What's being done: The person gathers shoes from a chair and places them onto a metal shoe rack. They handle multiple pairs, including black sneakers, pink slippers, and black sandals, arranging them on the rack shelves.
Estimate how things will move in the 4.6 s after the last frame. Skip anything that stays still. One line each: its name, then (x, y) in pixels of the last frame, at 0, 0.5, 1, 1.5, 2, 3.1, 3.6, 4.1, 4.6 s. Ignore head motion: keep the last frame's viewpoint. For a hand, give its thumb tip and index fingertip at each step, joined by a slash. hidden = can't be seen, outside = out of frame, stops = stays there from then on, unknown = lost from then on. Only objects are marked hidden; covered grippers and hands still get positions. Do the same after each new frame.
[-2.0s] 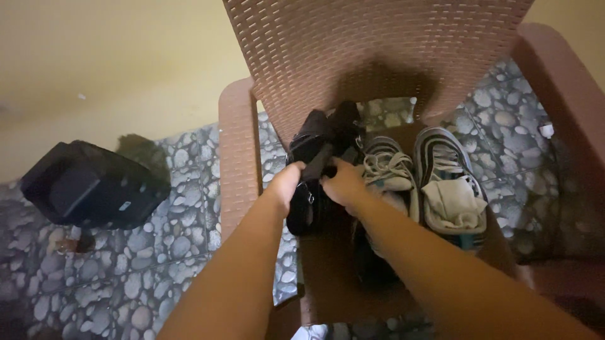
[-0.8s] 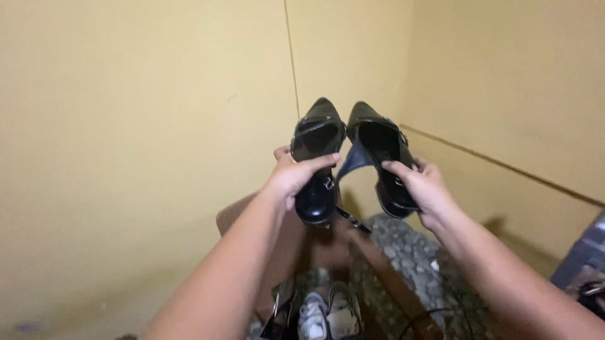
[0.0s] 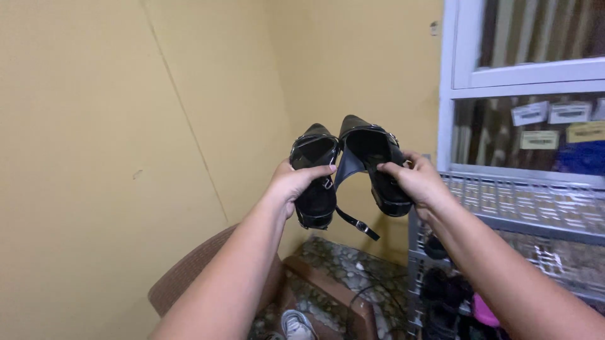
black pointed slingback shoe: (315, 175) (424, 160) (565, 178) outside (597, 236) (544, 281) (538, 277) (533, 270) (520, 271)
black pointed slingback shoe with loose strap: (374, 164) (519, 163) outside outside outside outside (593, 301) (585, 290) (574, 286)
left hand: (335, 171)/(318, 162) (458, 165)/(428, 143) outside/(555, 152) outside outside/(579, 216) (577, 289)/(536, 268) (561, 289)/(528, 263) (543, 277)/(531, 274) (535, 275)/(510, 269)
right hand: (382, 166)/(391, 157) (526, 173)/(558, 159) outside outside outside (599, 305)/outside (596, 306)/outside (590, 294)/(604, 290) (565, 282)/(598, 290)

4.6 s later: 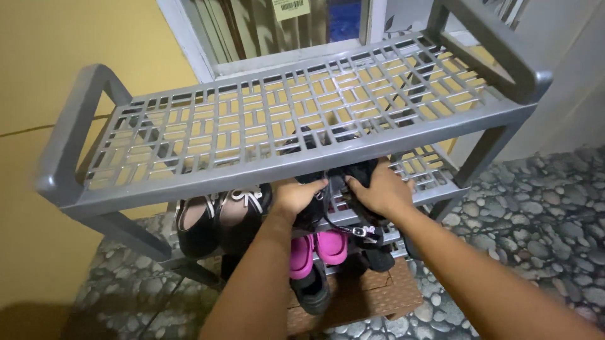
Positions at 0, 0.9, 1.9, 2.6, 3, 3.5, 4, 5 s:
black pointed slingback shoe with loose strap: (359, 175) (359, 173) (359, 170) (359, 171) (359, 174) (359, 169) (368, 170) (376, 175)
black shoe with white bow: (198, 225) (198, 225) (198, 225) (198, 225) (198, 225) (198, 225) (198, 225) (212, 218)
left hand: (324, 181)/(302, 181) (328, 171)/(301, 167) (324, 181)/(298, 176) (331, 169)/(303, 170) (326, 176)/(299, 174) (328, 176)/(304, 169) (329, 174)/(301, 161) (226, 195)/(214, 200)
right hand: (351, 178)/(379, 165) (352, 181)/(384, 168) (353, 179)/(384, 166) (350, 179)/(384, 162) (351, 182)/(380, 165) (357, 188)/(376, 171) (365, 183)/(388, 168) (237, 200)/(261, 190)

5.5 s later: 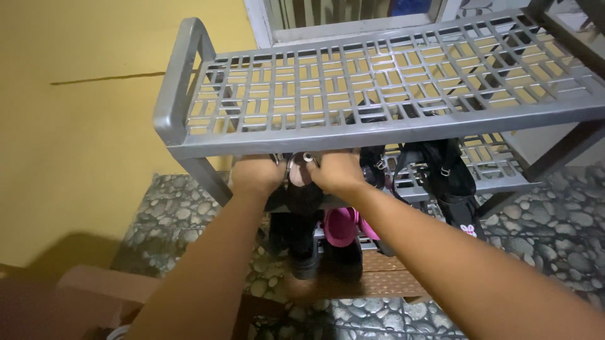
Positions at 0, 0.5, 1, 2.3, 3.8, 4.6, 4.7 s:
black pointed slingback shoe: (372, 161) (366, 171) (374, 154) (371, 159) (374, 157) (378, 142) (377, 142)
black pointed slingback shoe with loose strap: (442, 162) (442, 162) (430, 152) (427, 154) (424, 155) (423, 142) (422, 144)
left hand: (285, 161)/(266, 171) (335, 160)/(313, 159) (396, 172)/(373, 144) (417, 175)/(365, 137) (391, 159)/(361, 138) (388, 148)/(364, 143) (388, 147)/(366, 137)
right hand: (306, 162)/(317, 158) (349, 144)/(353, 130) (405, 173)/(411, 143) (405, 166)/(412, 143) (394, 151)/(415, 149) (397, 147)/(412, 133) (396, 148)/(411, 129)

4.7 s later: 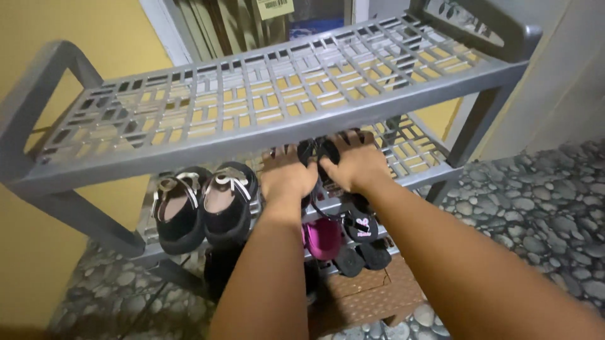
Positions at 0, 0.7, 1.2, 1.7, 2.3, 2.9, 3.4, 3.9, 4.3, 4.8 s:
black pointed slingback shoe: (304, 157) (297, 162) (299, 170) (294, 189) (292, 180) stops
black pointed slingback shoe with loose strap: (344, 151) (341, 155) (348, 161) (352, 168) stops
black shoe with white bow: (180, 212) (180, 212) (180, 212) (175, 214) (183, 207) (174, 212) (176, 226) stops
left hand: (315, 160)/(294, 154) (314, 162)/(291, 142) (314, 177)/(298, 161) (226, 173)/(199, 179) (196, 195)/(183, 193) (209, 187)/(190, 194) (294, 210)/(294, 211) (363, 267)/(352, 260) (369, 277)/(348, 244) (385, 235)/(363, 205)
right hand: (320, 159)/(336, 139) (320, 162)/(332, 137) (340, 179)/(344, 154) (262, 173)/(280, 157) (201, 211)/(243, 204) (243, 195)/(250, 176) (306, 199)/(316, 212) (362, 256)/(372, 264) (381, 268)/(375, 235) (385, 216)/(384, 196)

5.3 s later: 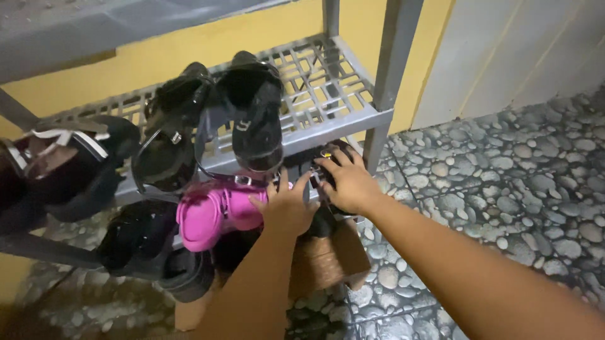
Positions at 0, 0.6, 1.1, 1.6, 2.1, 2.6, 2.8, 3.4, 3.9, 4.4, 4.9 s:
pink clog: (200, 217) (200, 217) (200, 217) (200, 217) (200, 217) (197, 228) (203, 215) (214, 212) (208, 211) (209, 205) (187, 246)
pink clog: (245, 206) (245, 206) (245, 206) (245, 206) (245, 206) (252, 208) (252, 206) (252, 201) (243, 202) (244, 193) (226, 235)
black bunny flip-flop: (340, 170) (342, 174) (339, 175) (337, 182) (335, 173) (332, 181) stops
left hand: (315, 204)/(308, 176) (311, 210)/(311, 177) (316, 205)/(307, 179) (325, 204)/(316, 182) (320, 213)/(311, 186) (267, 215)/(243, 201) (256, 226)/(228, 193) (221, 216)/(213, 199) (232, 238)/(214, 193) (228, 237)/(212, 191) (226, 274)/(189, 217)
right hand: (323, 184)/(318, 163) (331, 194)/(323, 176) (325, 201)/(320, 170) (336, 209)/(315, 172) (327, 195)/(318, 171) (272, 229)/(265, 201) (270, 228)/(263, 206) (230, 229)/(240, 184) (236, 231)/(231, 188) (236, 226)/(231, 185) (234, 276)/(224, 229)

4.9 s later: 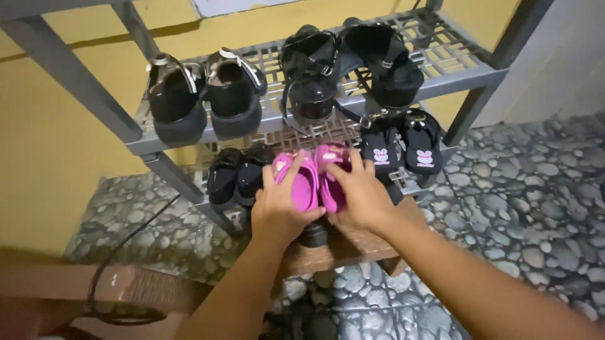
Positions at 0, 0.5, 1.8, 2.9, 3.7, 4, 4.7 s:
pink clog: (297, 181) (315, 167) (310, 153) (310, 153) (306, 171) (305, 165) (304, 161)
pink clog: (334, 176) (351, 163) (341, 147) (341, 147) (346, 148) stops
small glossy black shoe: (224, 177) (224, 177) (222, 166) (217, 162) (230, 173) stops
small glossy black shoe: (252, 174) (252, 174) (253, 165) (257, 160) (262, 161) stops
left hand: (327, 212)/(301, 157) (336, 193)/(308, 147) (245, 176)/(231, 164) (224, 178)/(225, 181) (289, 168)/(276, 152) (305, 183)/(307, 170) (300, 175)/(298, 162)
right hand: (334, 216)/(328, 173) (347, 204)/(342, 144) (249, 189)/(252, 155) (260, 192)/(259, 174) (296, 178)/(303, 154) (334, 179)/(323, 158) (332, 175)/(326, 170)

